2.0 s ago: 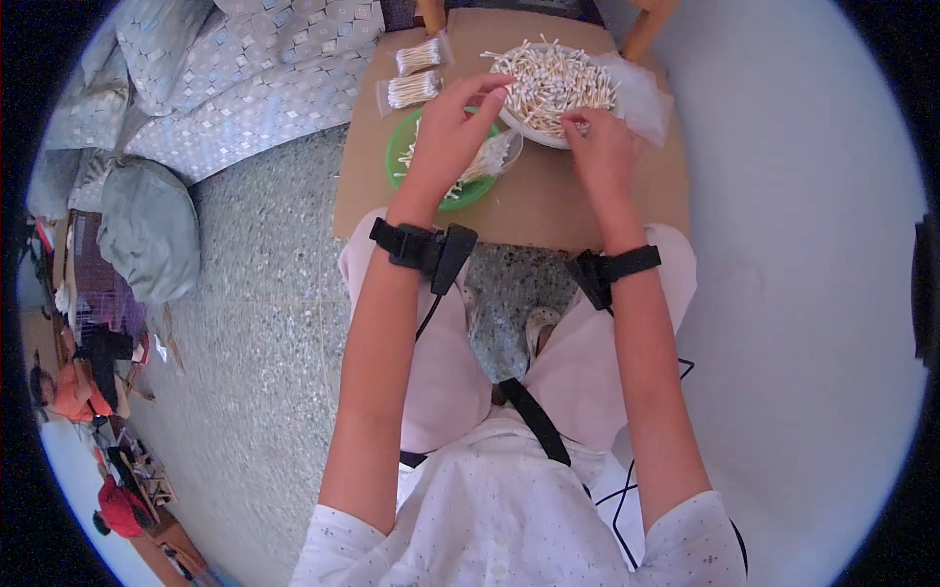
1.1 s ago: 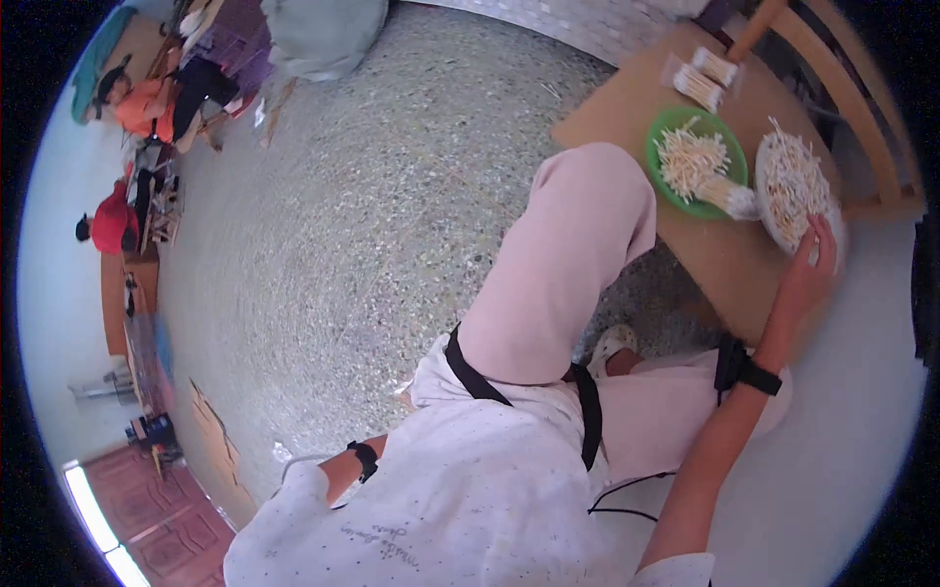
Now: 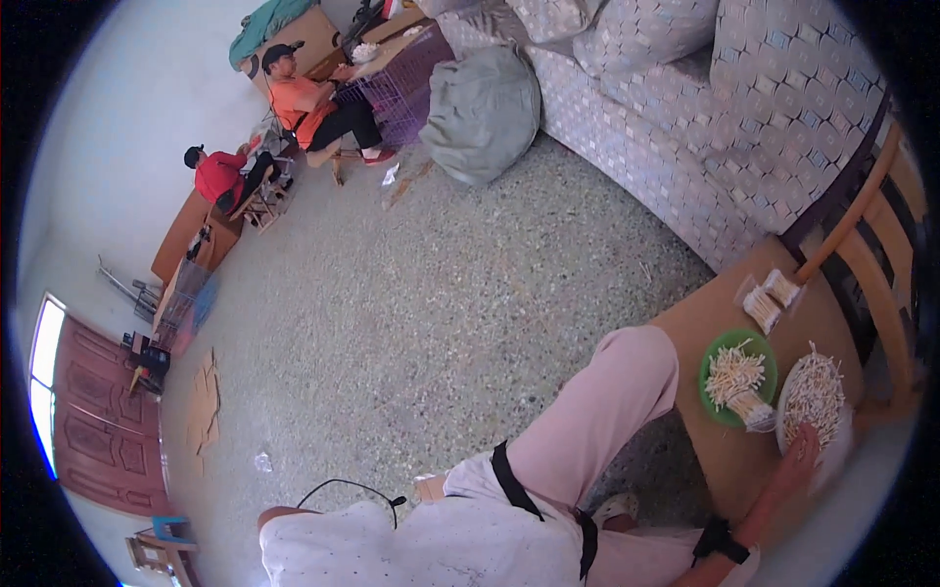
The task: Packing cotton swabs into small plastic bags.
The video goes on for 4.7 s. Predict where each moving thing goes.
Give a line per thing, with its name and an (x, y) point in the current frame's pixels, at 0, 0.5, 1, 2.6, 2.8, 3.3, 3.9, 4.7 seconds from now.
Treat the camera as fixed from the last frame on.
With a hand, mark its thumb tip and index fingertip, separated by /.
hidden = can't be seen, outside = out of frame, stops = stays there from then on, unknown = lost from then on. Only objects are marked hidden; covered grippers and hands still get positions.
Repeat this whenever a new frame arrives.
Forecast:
left hand: (441, 514)/(451, 495) (427, 505)/(431, 490) (727, 422)/(729, 415) (764, 459)/(774, 446) (770, 463)/(790, 437) (767, 463)/(770, 458) (772, 403)/(769, 404) (732, 433)/(772, 400)
right hand: (801, 438)/(805, 430) (791, 441)/(801, 427) (783, 459)/(793, 439) (801, 440)/(805, 433) (810, 441)/(813, 436) (792, 441)/(794, 437) (778, 427)/(784, 420) (788, 429)/(794, 425)

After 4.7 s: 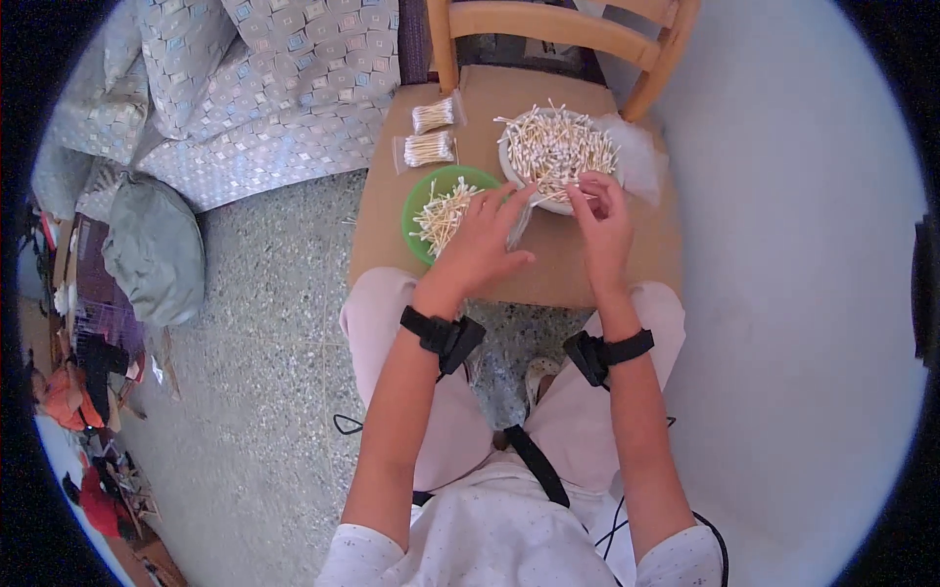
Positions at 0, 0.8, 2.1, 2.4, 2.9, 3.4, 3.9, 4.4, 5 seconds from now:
wooden cotton swab: (566, 188) (532, 205) hidden hidden hidden hidden hidden hidden hidden
wooden cotton swab: hidden hidden hidden hidden (557, 181) (556, 183) (554, 183) (529, 179) (542, 178)
left hand: (528, 251)/(527, 191) (520, 248)/(513, 190) (480, 169)/(476, 169) (493, 171)/(495, 167) (541, 195)/(538, 177) (540, 203)/(545, 189) (542, 189)/(534, 184) (529, 182)/(524, 181) (513, 170)/(525, 167)
right hand: (572, 191)/(576, 182) (543, 206)/(549, 198) (579, 195)/(589, 174) (574, 199)/(581, 187) (576, 184)/(575, 177) (554, 193)/(549, 185) (579, 180)/(577, 174) (536, 204)/(537, 199) (560, 190)/(561, 183)

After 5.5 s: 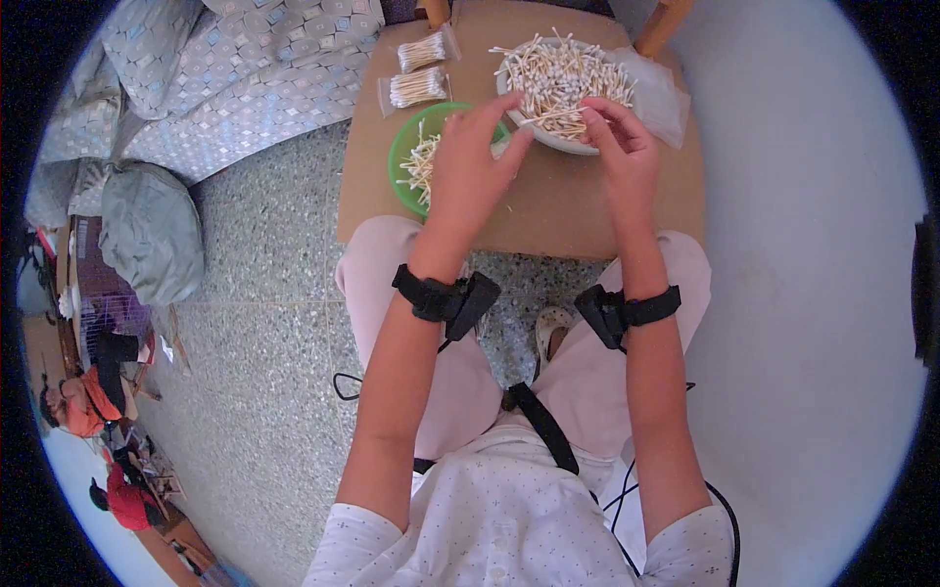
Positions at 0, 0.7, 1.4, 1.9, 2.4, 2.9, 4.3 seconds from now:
wooden cotton swab: (567, 117) (530, 139) hidden hidden hidden hidden hidden
left hand: (527, 142)/(513, 98) (508, 194)/(506, 130) (506, 186)/(502, 132) (505, 193)/(501, 133) (530, 171)/(491, 103) (517, 155)/(498, 112) (520, 136)/(511, 113)
right hand: (584, 116)/(582, 105) (545, 140)/(550, 127) (522, 160)/(523, 152) (534, 149)/(531, 144) (577, 137)/(580, 118) (566, 131)/(569, 118) (591, 112)/(600, 105)

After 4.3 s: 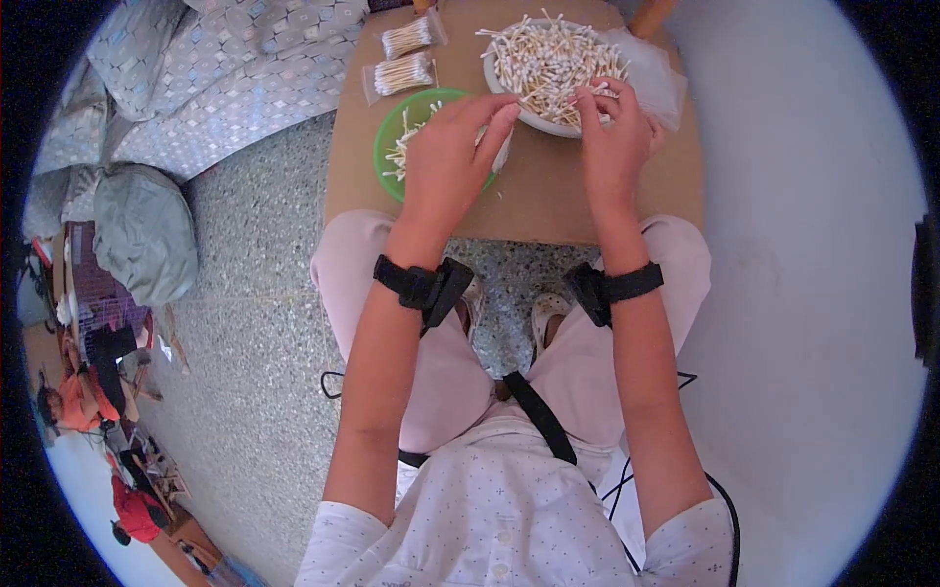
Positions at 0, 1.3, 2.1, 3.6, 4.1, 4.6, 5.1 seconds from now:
wooden cotton swab: (596, 90) (503, 99) (553, 100) hidden hidden hidden hidden
left hand: (510, 121)/(501, 98) (500, 100)/(499, 94) (517, 127)/(505, 105) (493, 166)/(499, 114) (494, 166)/(498, 114) (517, 168)/(513, 103) (519, 137)/(514, 102)
right hand: (585, 96)/(595, 89) (526, 119)/(519, 118) (579, 89)/(564, 77) (515, 132)/(521, 123) (516, 152)/(512, 144) (557, 117)/(560, 101) (563, 109)/(563, 100)

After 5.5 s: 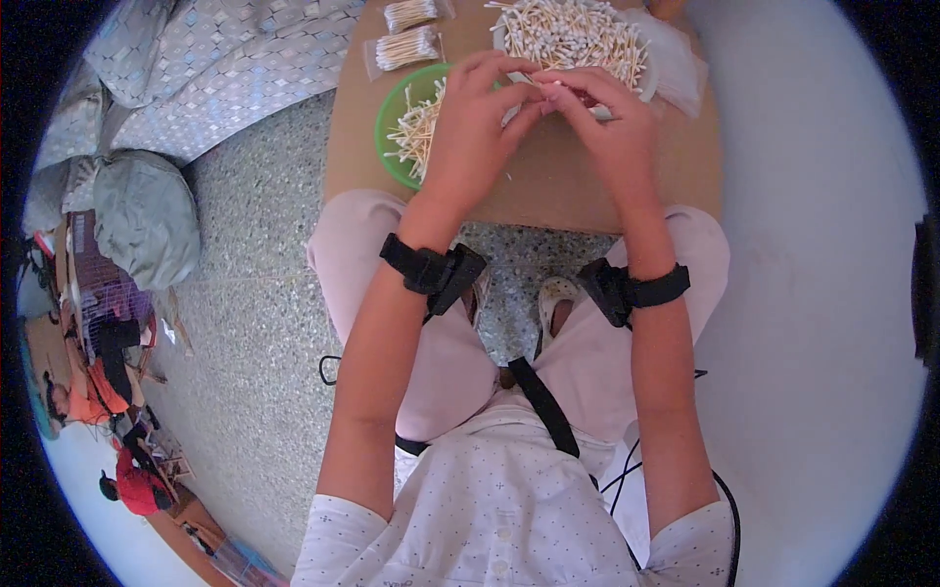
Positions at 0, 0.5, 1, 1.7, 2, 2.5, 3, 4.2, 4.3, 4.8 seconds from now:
small clear plastic bag of cotton swabs: (499, 122) (499, 122) (499, 122) (499, 122) (499, 122) (500, 121) (499, 122) (493, 108) (504, 84) (520, 111)
wooden cotton swab: (545, 85) (527, 78) (519, 82) (562, 81) (555, 81) (534, 99) (536, 93) hidden hidden hidden
left hand: (542, 108)/(542, 88) (519, 92)/(511, 82) (524, 92)/(514, 82) (531, 105)/(533, 75) (518, 137)/(513, 49) (519, 148)/(518, 83) (509, 113)/(495, 90) (472, 86)/(479, 55) (463, 74)/(466, 43) (488, 75)/(473, 43)
right hand: (553, 90)/(549, 75) (558, 92)/(559, 79) (544, 102)/(547, 87) (573, 82)/(563, 68) (559, 84)/(555, 73) (541, 100)/(540, 76) (548, 92)/(560, 74) (506, 139)/(505, 88) (513, 117)/(535, 55) (532, 104)/(536, 101)

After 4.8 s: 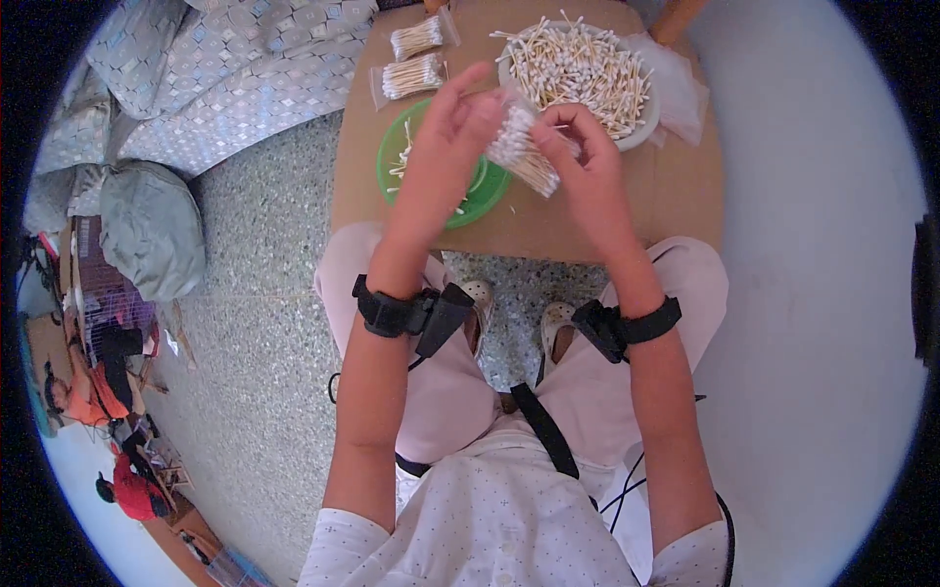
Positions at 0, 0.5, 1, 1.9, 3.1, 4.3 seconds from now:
small clear plastic bag of cotton swabs: (521, 145) (511, 108) (526, 126) (532, 127) (544, 126) (550, 123)
left hand: (490, 106)/(476, 71) (486, 106)/(469, 76) (509, 132)/(500, 88) (517, 136)/(519, 100) (535, 130)/(525, 111) (543, 134)/(524, 108)
right hand: (534, 134)/(538, 129) (530, 138)/(531, 109) (544, 135)/(539, 121) (549, 132)/(541, 107) (580, 112)/(562, 108) (579, 106)/(567, 103)

